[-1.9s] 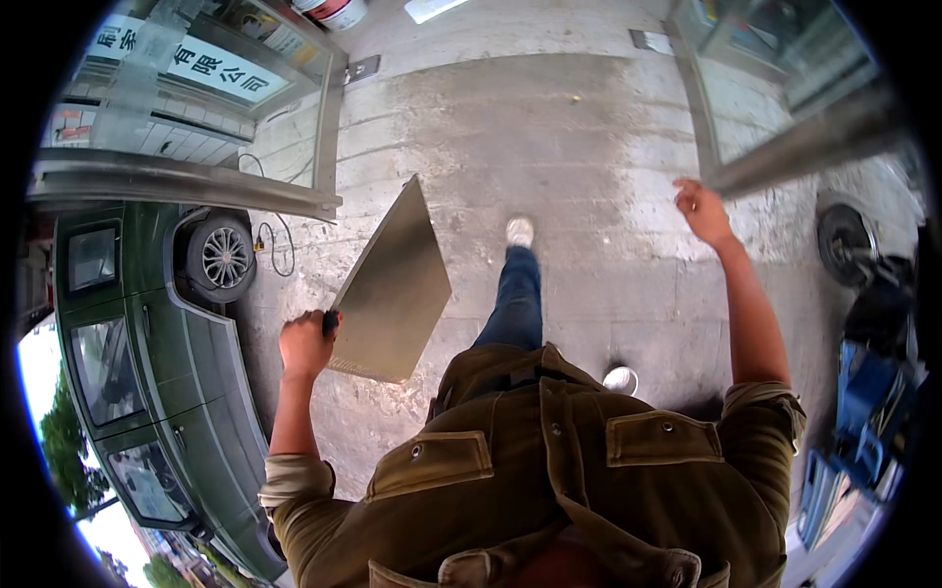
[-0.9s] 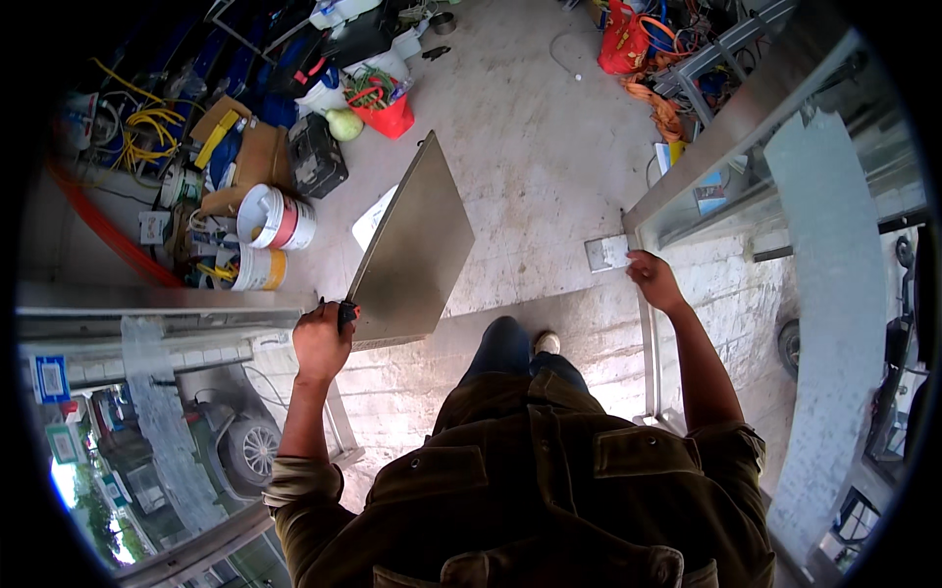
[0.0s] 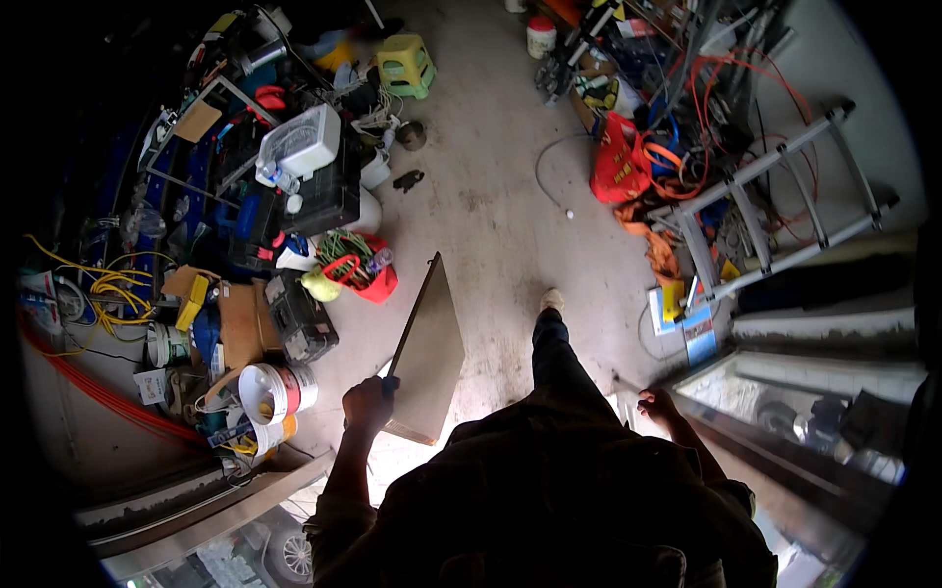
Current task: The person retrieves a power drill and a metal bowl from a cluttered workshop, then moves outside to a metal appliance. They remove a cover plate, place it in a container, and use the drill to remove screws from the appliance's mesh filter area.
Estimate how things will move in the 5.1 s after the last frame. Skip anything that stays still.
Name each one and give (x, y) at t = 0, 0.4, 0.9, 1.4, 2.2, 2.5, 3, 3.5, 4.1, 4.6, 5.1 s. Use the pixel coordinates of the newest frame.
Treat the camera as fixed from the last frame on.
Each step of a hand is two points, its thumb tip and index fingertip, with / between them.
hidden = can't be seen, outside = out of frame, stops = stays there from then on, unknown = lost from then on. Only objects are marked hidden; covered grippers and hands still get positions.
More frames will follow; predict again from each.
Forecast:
slotted metal cover plate: (428, 353) (417, 166) (434, 35) outside outside outside outside outside outside outside outside
dark work glove with orange cuff: (390, 385) (374, 198) (413, 42) outside outside outside outside outside outside outside outside
left hand: (397, 381)/(384, 393) (385, 193)/(369, 205) (414, 43)/(405, 47) outside outside outside outside outside outside outside outside
right hand: (640, 403)/(640, 396) (636, 162)/(635, 156) (613, 106)/(613, 109) (578, 15)/(578, 16) outside outside outside outside outside outside outside

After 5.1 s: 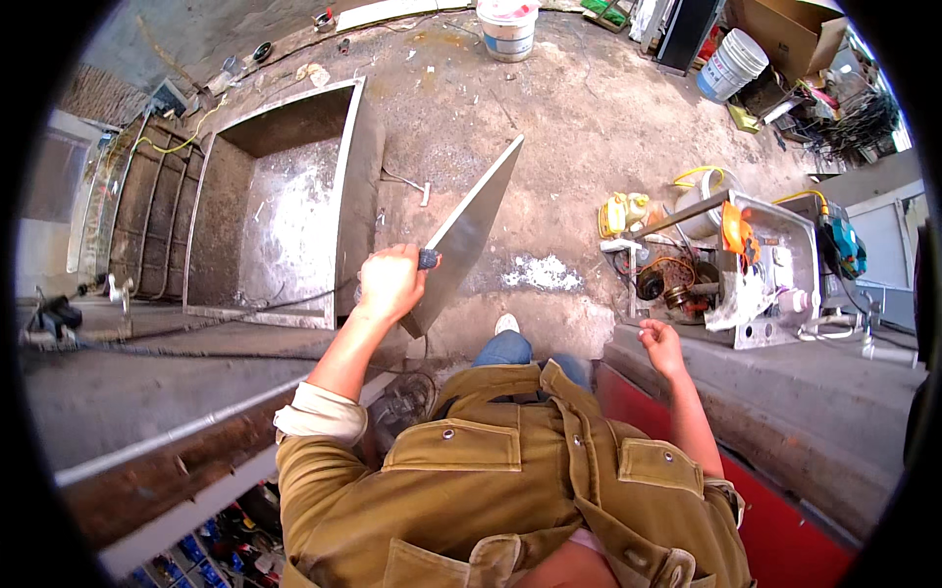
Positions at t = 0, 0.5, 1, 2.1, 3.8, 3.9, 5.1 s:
slotted metal cover plate: (461, 243) (442, 102) (413, 11) (269, 29) (129, 107) (127, 109) (134, 132)
dark work glove with orange cuff: (427, 259) (415, 72) outside (256, 12) (115, 106) (113, 108) (124, 143)
left hand: (423, 271)/(409, 263) (413, 75)/(405, 72) outside (254, 15)/(252, 18) (116, 107)/(115, 109) (115, 108)/(113, 110) (129, 137)/(128, 137)
right hand: (642, 335)/(642, 326) (653, 211)/(652, 216) (560, 7)/(562, 13) outside (199, 53)/(199, 54) (196, 54)/(196, 56) (167, 77)/(169, 77)

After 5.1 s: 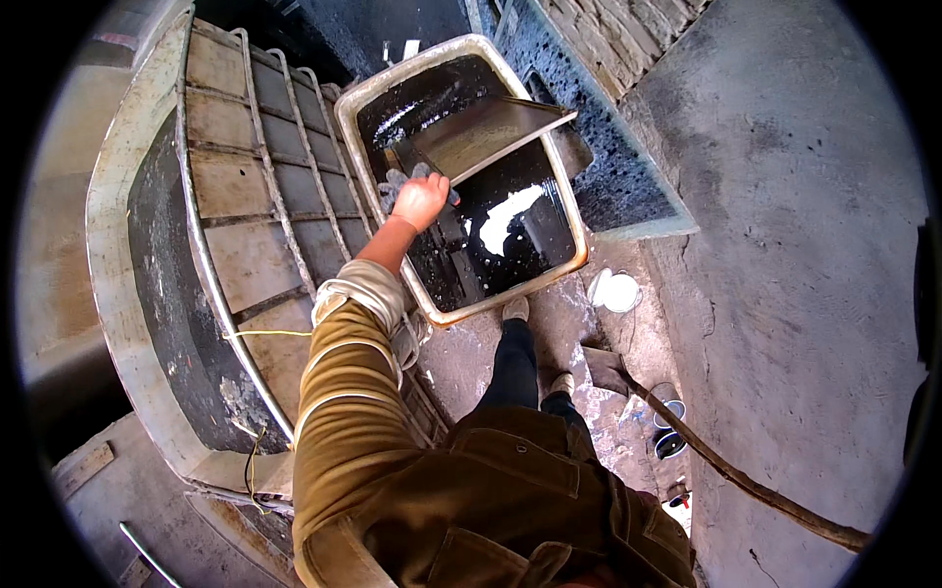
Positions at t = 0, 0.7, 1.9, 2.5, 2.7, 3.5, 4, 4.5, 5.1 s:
slotted metal cover plate: (474, 140) (475, 191) hidden hidden hidden hidden hidden hidden hidden
dark work glove with orange cuff: (400, 184) (407, 262) (554, 571) (640, 565) (646, 564) outside outside outside outside
left hand: (436, 192)/(436, 188) (440, 253)/(439, 250) (554, 569)/(555, 569) (638, 567)/(644, 564) (649, 568)/(655, 564) outside outside outside outside
right hand: (630, 501)/(631, 496) (632, 524)/(630, 520) (549, 499)/(553, 495) outside/(529, 587) outside outside outside outside outside

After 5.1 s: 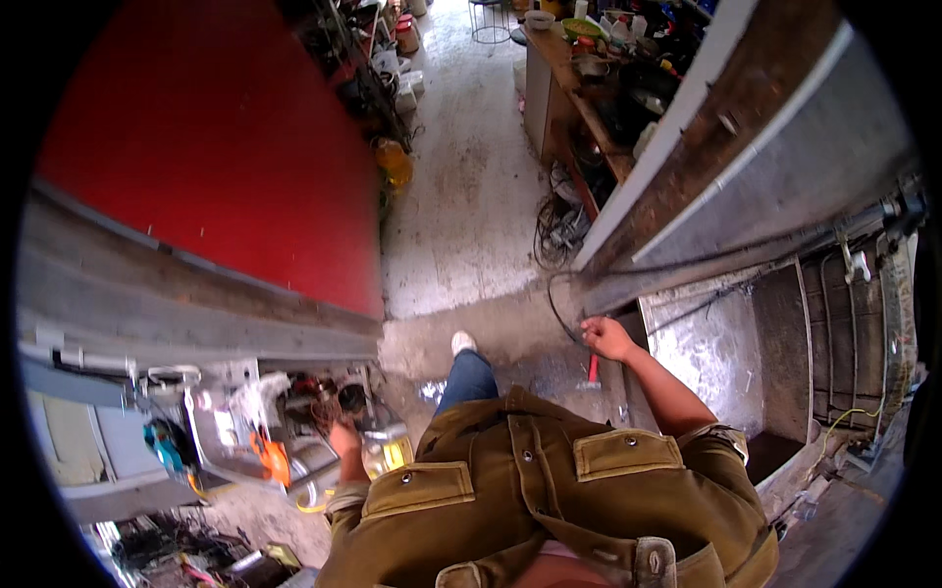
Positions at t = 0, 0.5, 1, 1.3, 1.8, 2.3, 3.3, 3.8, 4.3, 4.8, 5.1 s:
dark work glove with orange cuff: (353, 404) (368, 233) (388, 174) (394, 138) (420, 15) (399, 30) outside outside outside outside outside
left hand: (353, 414)/(346, 417) (356, 232)/(356, 226) (381, 156)/(380, 159) (391, 135)/(388, 136) (414, 17)/(412, 18) (397, 28)/(396, 29) outside outside outside outside outside
right hand: (590, 336)/(589, 330) (561, 234)/(563, 234) (519, 98)/(520, 99) (488, 13)/(491, 15) (513, 36)/(518, 41) outside outside outside outside outside outside

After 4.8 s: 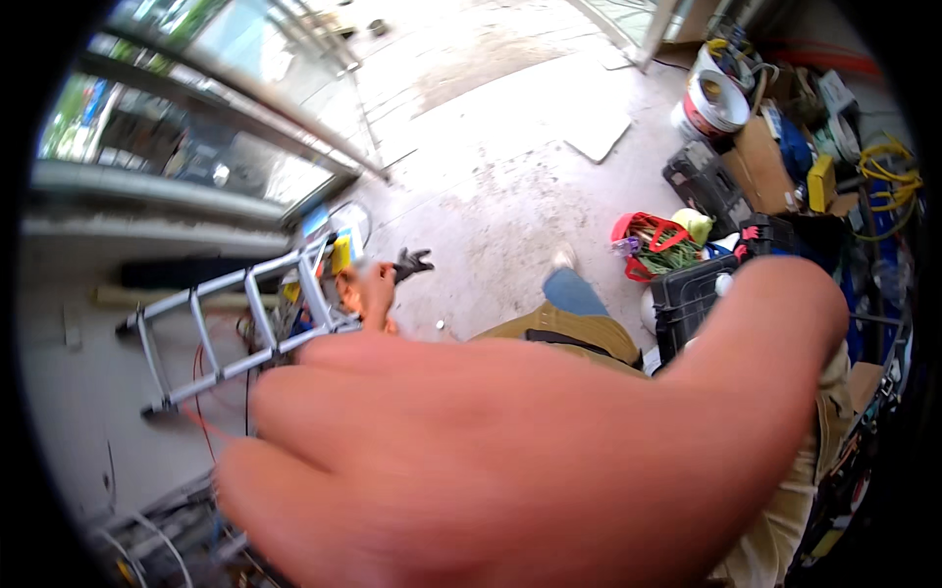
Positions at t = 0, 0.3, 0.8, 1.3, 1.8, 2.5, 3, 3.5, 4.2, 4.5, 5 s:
dark work glove with orange cuff: (411, 265) (385, 226) (370, 237) (380, 76) (383, 108) (378, 61) (344, 37) (335, 33) stops
left hand: (382, 273)/(377, 271) (365, 204)/(362, 210) (349, 152)/(346, 158) (360, 15)/(358, 21) (359, 34)/(359, 39) (351, 3)/(351, 6) outside outside outside outside (262, 5)/(263, 5)
right hand: (383, 546)/(322, 524) (459, 9)/(439, 9) outside (568, 6)/(568, 9) outside outside outside outside outside outside outside

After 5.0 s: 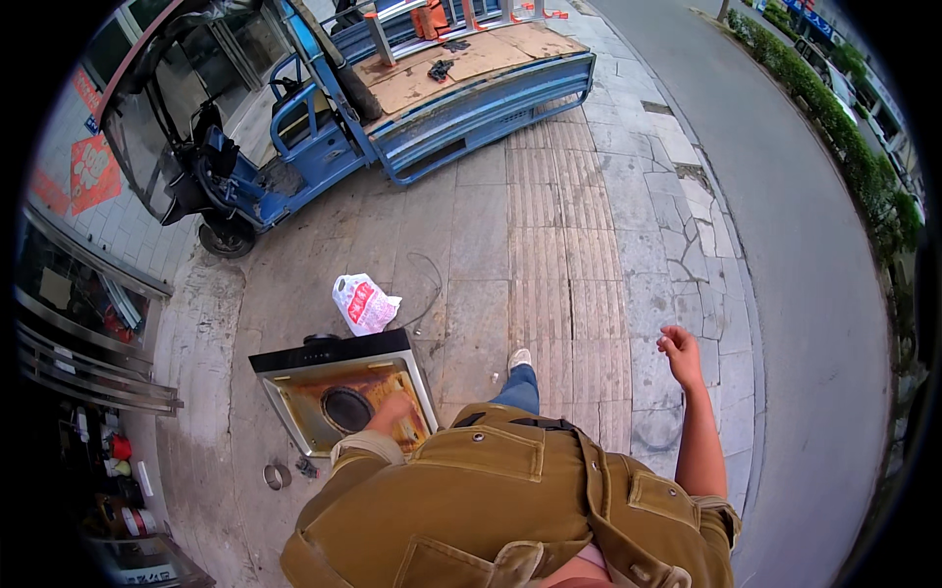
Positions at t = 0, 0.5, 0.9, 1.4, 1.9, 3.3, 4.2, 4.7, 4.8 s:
dark work glove with orange cuff: (440, 69) (440, 69) (440, 69) (440, 69) (440, 69) (506, 234) (511, 457) (397, 491) (376, 497)
left hand: (414, 399)/(411, 403) (474, 238)/(471, 238) (469, 199)/(465, 202) (452, 117)/(448, 114) (449, 86)/(449, 85) (542, 202)/(534, 198) (513, 464)/(509, 470) (370, 518)/(362, 520) (347, 526)/(341, 525)
right hand: (667, 341)/(666, 335) (666, 328)/(663, 331) (646, 166)/(644, 168) (623, 153)/(622, 157) (631, 170)/(632, 172) (536, 193)/(545, 205) (510, 459)/(519, 460) (367, 509)/(377, 513) (346, 516)/(355, 521)

